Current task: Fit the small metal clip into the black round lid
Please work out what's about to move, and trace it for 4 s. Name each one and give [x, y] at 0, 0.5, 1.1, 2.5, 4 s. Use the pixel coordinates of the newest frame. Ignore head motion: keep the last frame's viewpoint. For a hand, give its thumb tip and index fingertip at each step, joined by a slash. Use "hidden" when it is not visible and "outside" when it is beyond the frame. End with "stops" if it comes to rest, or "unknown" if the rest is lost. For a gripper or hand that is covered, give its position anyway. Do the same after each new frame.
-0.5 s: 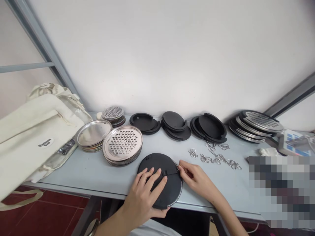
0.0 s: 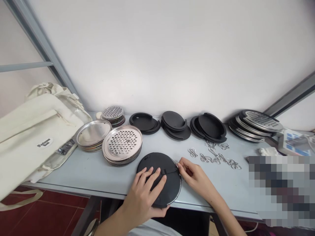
small metal clip: [178, 165] [177, 165] [177, 166] [177, 167] [180, 172]
right hand: [177, 164]/[183, 173] [177, 164]/[183, 174] [177, 165]/[185, 175] [177, 168]/[186, 176] [179, 170]/[190, 178]

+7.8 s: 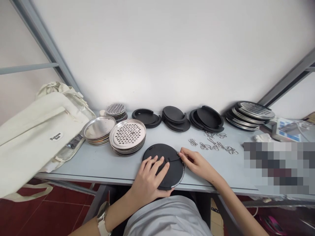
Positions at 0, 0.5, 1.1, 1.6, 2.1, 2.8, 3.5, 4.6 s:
right hand: [179, 154]/[187, 161] [179, 155]/[187, 161] [180, 155]/[188, 161] [181, 156]/[187, 161] [181, 157]/[186, 162] [179, 154]/[184, 162] [179, 153]/[185, 161] [179, 153]/[180, 155]

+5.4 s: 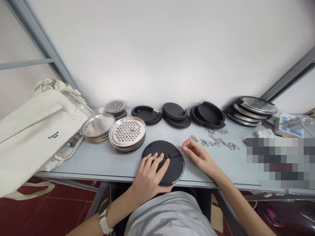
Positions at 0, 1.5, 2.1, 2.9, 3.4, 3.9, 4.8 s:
right hand: [184, 147]/[185, 152] [180, 151]/[181, 154] [180, 150]/[181, 153] [180, 150]/[184, 157] [179, 150]/[186, 158] [180, 151]/[187, 158] [180, 152]/[185, 159]

